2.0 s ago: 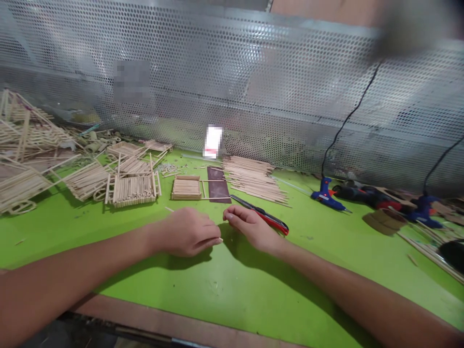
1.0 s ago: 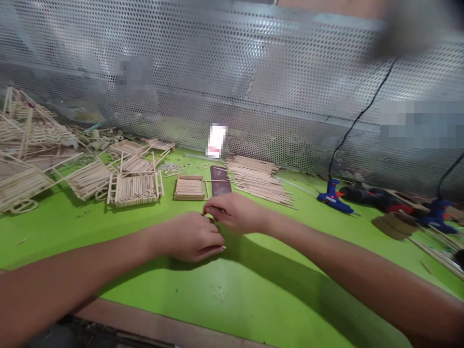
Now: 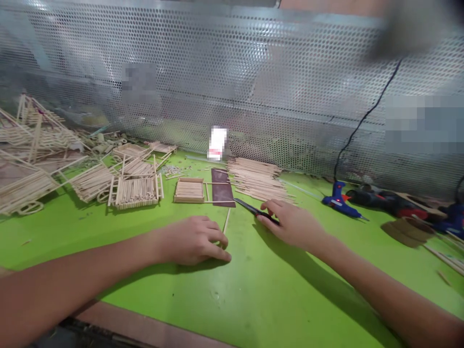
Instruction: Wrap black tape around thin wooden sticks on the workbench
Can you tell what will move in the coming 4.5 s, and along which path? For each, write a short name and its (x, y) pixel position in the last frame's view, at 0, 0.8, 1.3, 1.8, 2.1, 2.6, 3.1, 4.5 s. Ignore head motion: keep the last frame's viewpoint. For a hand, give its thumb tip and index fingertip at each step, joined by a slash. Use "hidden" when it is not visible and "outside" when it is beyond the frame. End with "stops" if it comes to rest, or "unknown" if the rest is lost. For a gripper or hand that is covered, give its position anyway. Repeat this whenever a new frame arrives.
red and black utility knife: (262, 216) (268, 210) (241, 256) (238, 258) (238, 258) (238, 259) (240, 259) (237, 256)
left hand: (222, 254)/(231, 259) (223, 254)/(235, 248) (213, 242)/(228, 247) (208, 242)/(227, 250) (210, 244)/(226, 253) (217, 252)/(210, 252) (215, 254)/(210, 258) (207, 264)/(224, 244)
right hand: (259, 214)/(262, 212) (268, 211)/(265, 209) (250, 258)/(246, 264) (253, 262)/(245, 266) (251, 263)/(244, 266) (248, 262)/(246, 269) (250, 261)/(248, 270) (243, 257)/(242, 264)

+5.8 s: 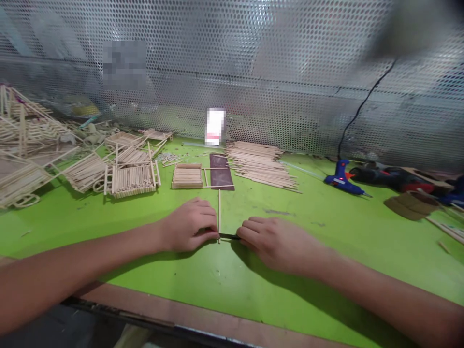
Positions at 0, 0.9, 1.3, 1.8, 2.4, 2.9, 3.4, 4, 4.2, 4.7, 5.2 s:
red and black utility knife: (239, 238) (236, 238) (234, 238) (236, 240) (232, 238) (227, 238) (231, 239) (225, 238) (227, 237) (234, 237) (237, 237)
left hand: (221, 236)/(213, 237) (212, 251)/(225, 229) (209, 245)/(223, 230) (216, 247)/(226, 228) (213, 242)/(216, 234) (209, 246)/(222, 232) (211, 241)/(219, 231) (209, 235)/(200, 238) (209, 244)/(215, 228) (208, 251)/(225, 228) (207, 247)/(224, 229)
right hand: (249, 240)/(248, 248) (245, 241)/(244, 247) (243, 241)/(243, 249) (248, 242)/(245, 249) (242, 242)/(240, 248) (238, 242)/(234, 245) (242, 242)/(238, 247) (233, 241)/(231, 244) (236, 239)/(234, 241) (240, 239)/(242, 243) (242, 238)/(246, 242)

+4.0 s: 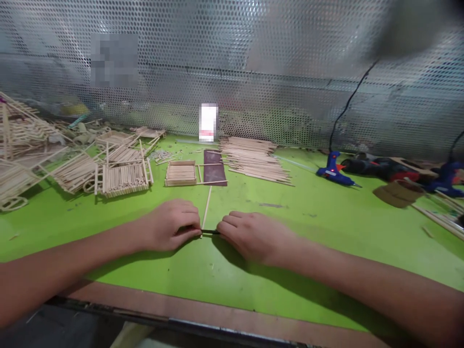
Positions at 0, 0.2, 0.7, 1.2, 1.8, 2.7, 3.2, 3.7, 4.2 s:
red and black utility knife: (219, 232) (221, 232) (228, 231) (231, 231) (234, 231) (225, 230) (232, 230) stops
left hand: (202, 230)/(194, 234) (202, 239)/(209, 223) (202, 245)/(218, 222) (201, 242)/(217, 223) (201, 240)/(218, 223) (203, 228)/(195, 231) (203, 240)/(220, 223) (202, 239)/(217, 224) (208, 239)/(222, 229)
right hand: (227, 235)/(225, 238) (230, 233)/(228, 235) (233, 232)/(236, 236) (235, 231)/(239, 235) (237, 232)/(241, 235) (230, 231)/(233, 238) (237, 231)/(240, 236) stops

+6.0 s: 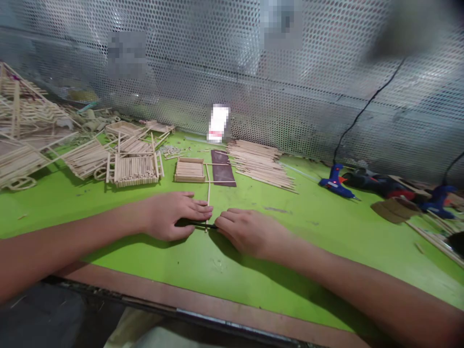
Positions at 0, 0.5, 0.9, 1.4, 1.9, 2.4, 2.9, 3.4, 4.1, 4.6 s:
red and black utility knife: (217, 227) (218, 227) (230, 228) (227, 228) (220, 227) (213, 225) (227, 212) (251, 196) (261, 199) (261, 199)
thin wooden stick: (208, 207) (206, 205) (206, 206) (205, 205) (202, 205) (197, 205) (198, 206) (209, 224) (211, 214) (214, 217)
left hand: (193, 227)/(215, 219) (190, 229)/(213, 219) (191, 228)/(212, 218) (190, 226)/(208, 221) (188, 224)/(205, 224) (183, 218)/(200, 222) (181, 219)/(201, 220) (194, 236)/(215, 238) (198, 220)/(201, 217) (207, 221)/(211, 216)
right hand: (224, 231)/(222, 232) (225, 230)/(224, 231) (233, 230)/(238, 234) (227, 230)/(232, 232) (222, 229)/(225, 231) (218, 228)/(217, 229) (227, 212)/(223, 212) (229, 211)/(222, 200) (225, 214)/(224, 213) (223, 221)/(223, 221)

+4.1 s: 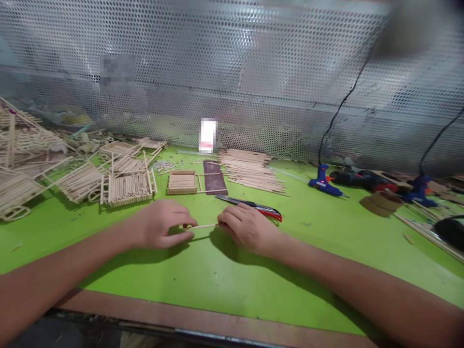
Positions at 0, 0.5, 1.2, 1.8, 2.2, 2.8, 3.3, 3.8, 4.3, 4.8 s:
thin wooden stick: (205, 226) (209, 228) (211, 230) (213, 229) stops
left hand: (193, 233)/(196, 230) (201, 233)/(206, 228) (198, 233)/(207, 229) (199, 229)/(201, 230) (170, 191)/(173, 196) (138, 170)/(134, 175) (140, 174)/(137, 177) (141, 177)/(148, 177) (140, 174)/(151, 176) (138, 170)/(150, 176)
right hand: (219, 224)/(218, 224) (219, 232)/(219, 232) (224, 230)/(220, 231) stops

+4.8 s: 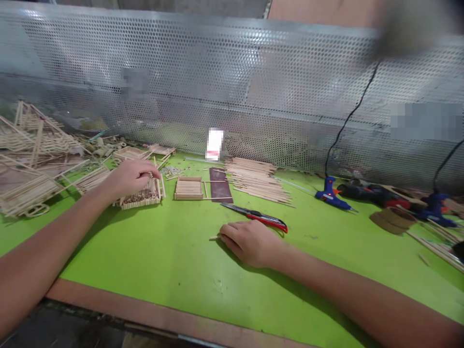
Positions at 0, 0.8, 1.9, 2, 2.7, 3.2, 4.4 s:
red and black utility knife: (257, 216) (257, 216) (257, 216) (248, 214) (232, 238) (224, 252) (223, 248)
thin wooden stick: (219, 237) (219, 237) (218, 232) (218, 232) (218, 232) (215, 230) (214, 227)
left hand: (148, 175)/(158, 180) (149, 176)/(158, 182) (175, 198)/(180, 204) (175, 199)/(180, 204) (176, 206)/(181, 210) (204, 248)/(223, 245) (204, 252)/(220, 240)
right hand: (220, 237)/(227, 241) (220, 237)/(228, 241) (232, 222)/(227, 214) (238, 215)/(239, 211) (228, 241)/(236, 244) (235, 259)/(229, 254) (231, 255)/(230, 255)

